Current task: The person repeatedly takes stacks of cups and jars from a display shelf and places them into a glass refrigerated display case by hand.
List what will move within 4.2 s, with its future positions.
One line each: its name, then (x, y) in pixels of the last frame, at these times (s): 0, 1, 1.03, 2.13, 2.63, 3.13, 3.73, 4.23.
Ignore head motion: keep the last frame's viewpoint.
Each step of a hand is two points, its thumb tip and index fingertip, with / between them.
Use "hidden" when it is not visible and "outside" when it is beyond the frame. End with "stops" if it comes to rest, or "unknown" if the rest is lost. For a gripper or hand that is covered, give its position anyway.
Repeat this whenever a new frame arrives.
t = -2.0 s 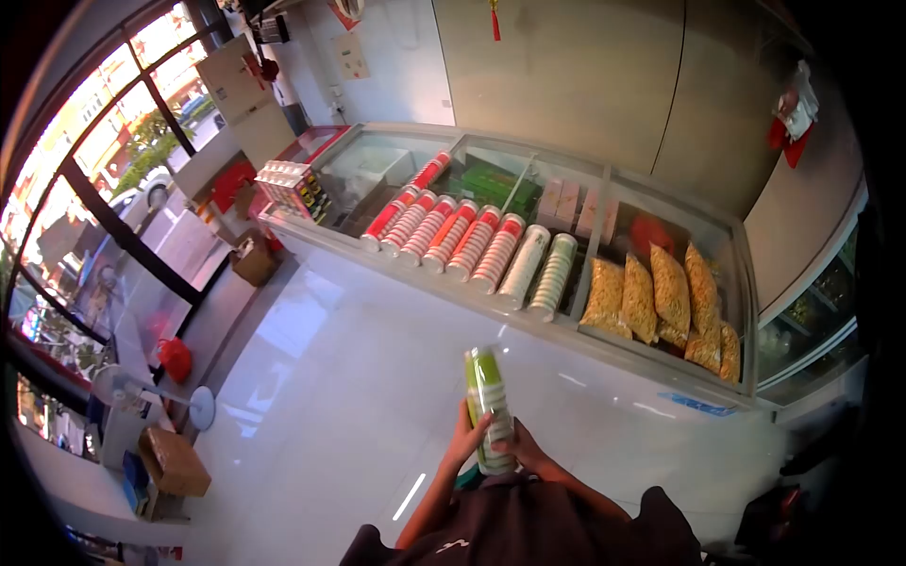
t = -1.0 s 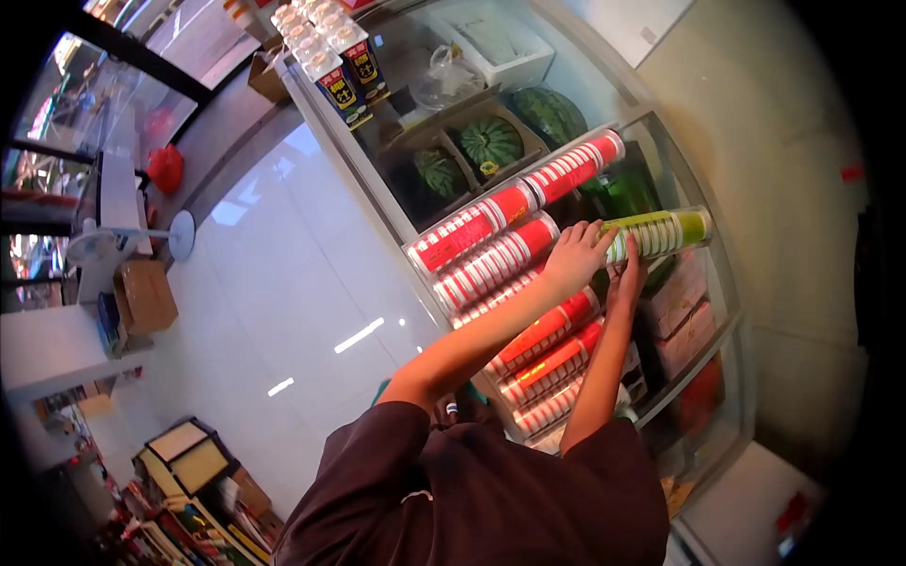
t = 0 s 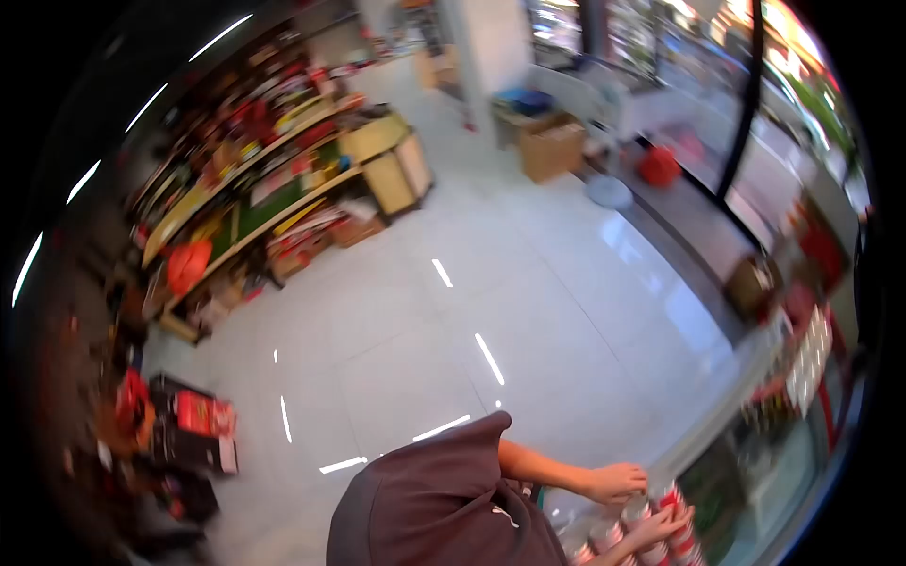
white paper cup stack: hidden (257, 199) (257, 199) (257, 199) (257, 199) (257, 199) (252, 203) (247, 217)
left hand: (628, 498)/(641, 493) (337, 457)/(342, 470) (337, 457)/(342, 470) (265, 342)/(269, 348) (243, 254)/(244, 257) (249, 257)/(252, 260) (248, 221)/(250, 225) (244, 221)/(253, 223)
right hand: (672, 507)/(690, 507) (472, 344)/(475, 348) (472, 344)/(475, 348) (348, 277)/(352, 280) (247, 229)/(251, 230) (262, 226)/(268, 225) (250, 205)/(258, 196) (249, 220)/(253, 222)

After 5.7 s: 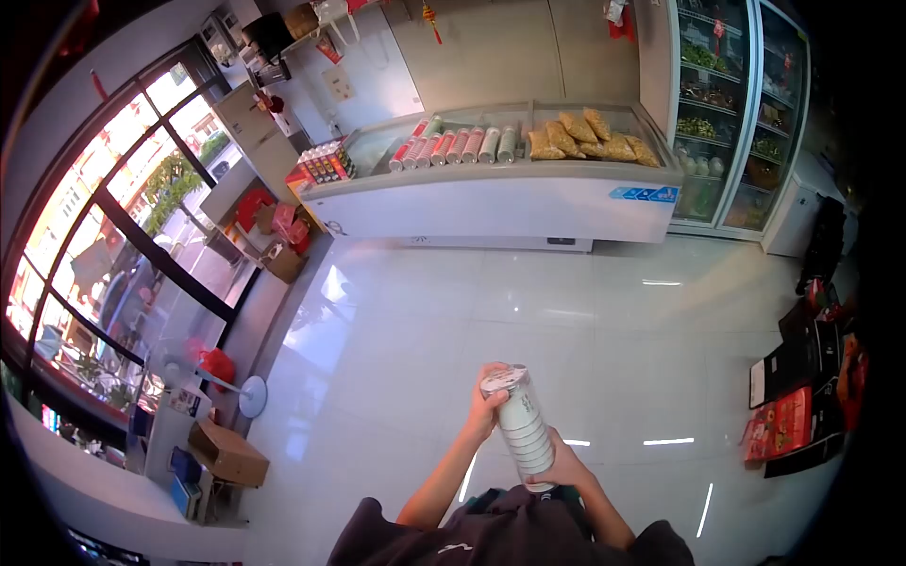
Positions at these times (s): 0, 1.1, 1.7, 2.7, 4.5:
white paper cup stack: (521, 427) (472, 163) (491, 110) (443, 112) hidden
left hand: (506, 396)/(505, 374) (465, 153)/(463, 151) (486, 134)/(479, 123) (452, 112)/(453, 108) unknown
right hand: (527, 484)/(537, 433) (477, 188)/(486, 182) (480, 123)/(500, 119) (438, 136)/(450, 126) unknown

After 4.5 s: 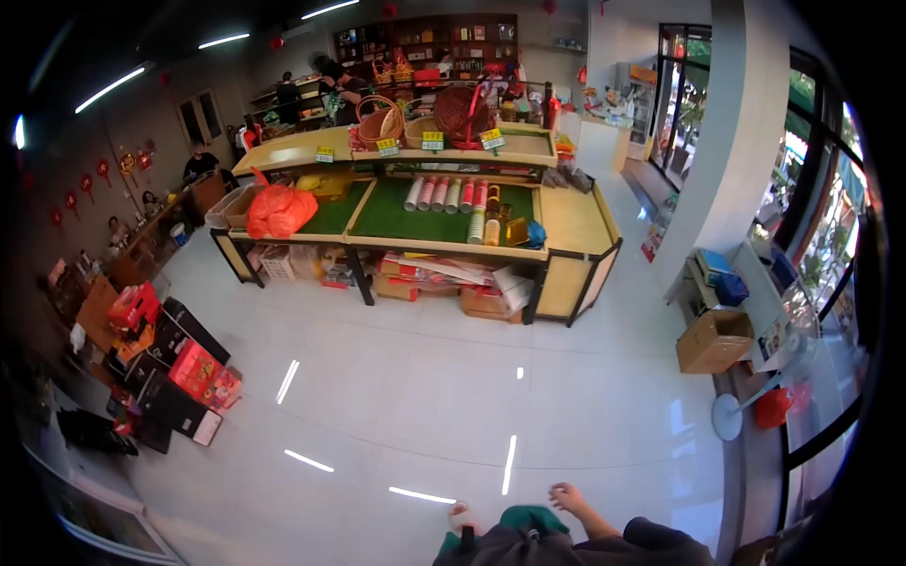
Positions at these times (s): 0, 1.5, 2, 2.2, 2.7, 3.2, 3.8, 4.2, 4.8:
white cup stack with red label: (413, 194) (413, 194) (413, 194) (416, 206) (404, 205) (356, 221) (402, 301) (407, 339) (441, 500)

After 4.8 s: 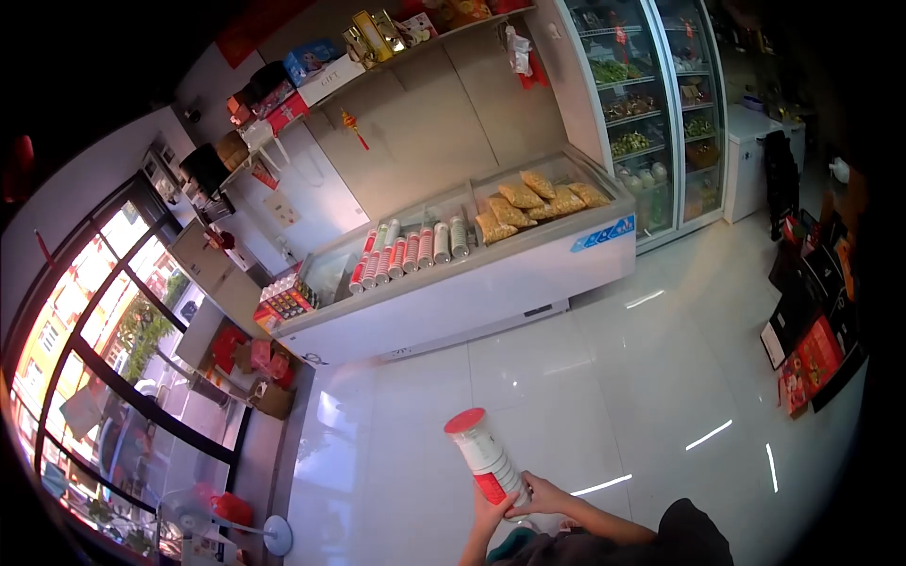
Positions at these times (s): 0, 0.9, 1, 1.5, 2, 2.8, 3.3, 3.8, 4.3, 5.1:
white cup stack with red label: (486, 460) (490, 278) (473, 271) (424, 232) (400, 209) (404, 230) stops
left hand: (516, 493)/(492, 475) (493, 293)/(485, 293) (475, 282)/(469, 283) (425, 241)/(419, 243) (392, 220)/(391, 208) (392, 243)/(393, 237) (445, 270)/(454, 266) (438, 355)/(443, 355) (489, 379)/(490, 375) outside
right hand: (510, 517)/(516, 486) (479, 303)/(487, 295) (469, 292)/(473, 286) (424, 240)/(430, 234) (398, 218)/(403, 217) (401, 223)/(404, 220) (459, 384)/(467, 401) (467, 393)/(479, 403) (472, 539)/(471, 542) outside

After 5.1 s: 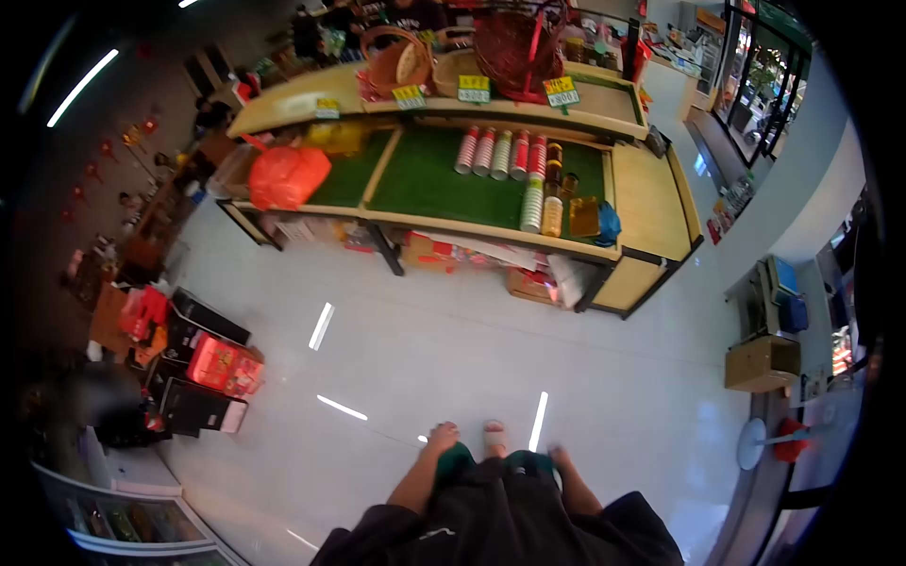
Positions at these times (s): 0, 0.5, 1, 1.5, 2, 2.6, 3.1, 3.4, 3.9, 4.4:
cup stack with lime green label: (532, 204) (532, 204) (532, 204) (532, 204) (531, 204) (448, 287) (426, 378) (409, 533) outside outside
left hand: (459, 433)/(455, 424) (403, 374)/(403, 377) (407, 302)/(406, 306) (474, 244)/(473, 249) (475, 269)/(475, 274) (544, 435)/(544, 435) (625, 438)/(630, 428) (576, 539)/(578, 535) outside outside
right hand: (544, 451)/(550, 449) (530, 341)/(531, 342) (537, 241)/(542, 245) (522, 212)/(546, 203) (520, 210)/(544, 201) (464, 295)/(445, 272) (432, 391)/(421, 368) (416, 539)/(403, 527) outside outside

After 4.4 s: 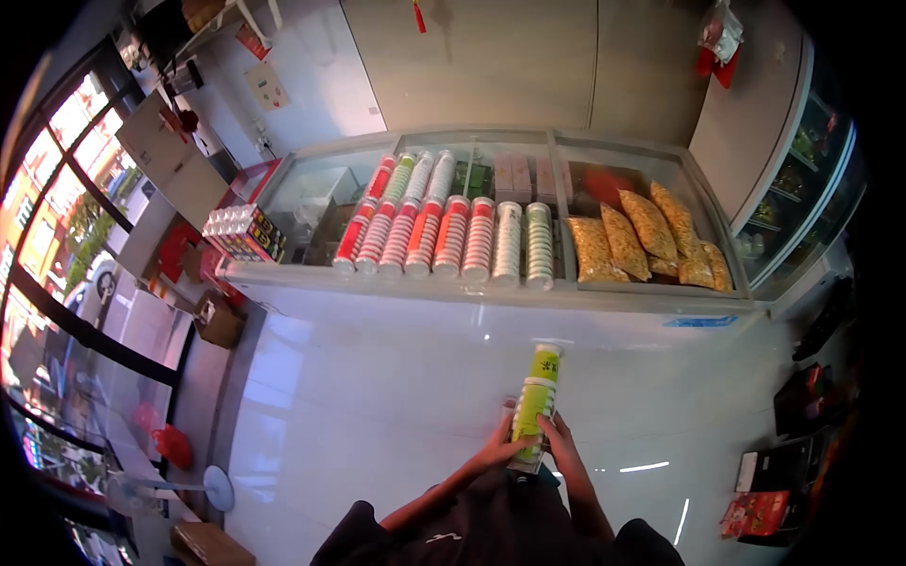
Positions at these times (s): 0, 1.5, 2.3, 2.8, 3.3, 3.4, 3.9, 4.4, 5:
cup stack with lime green label: (535, 408) (458, 161) hidden hidden hidden hidden hidden hidden hidden
left hand: (533, 441)/(524, 414) (454, 177)/(457, 161) (528, 325)/(538, 329) (396, 511)/(405, 516) (462, 544)/(462, 538) outside outside unknown
right hand: (544, 418)/(542, 407) (459, 188)/(470, 174) (435, 468)/(438, 491) (298, 505)/(308, 504) (297, 522)/(300, 519) (297, 548)/(298, 544) outside unknown

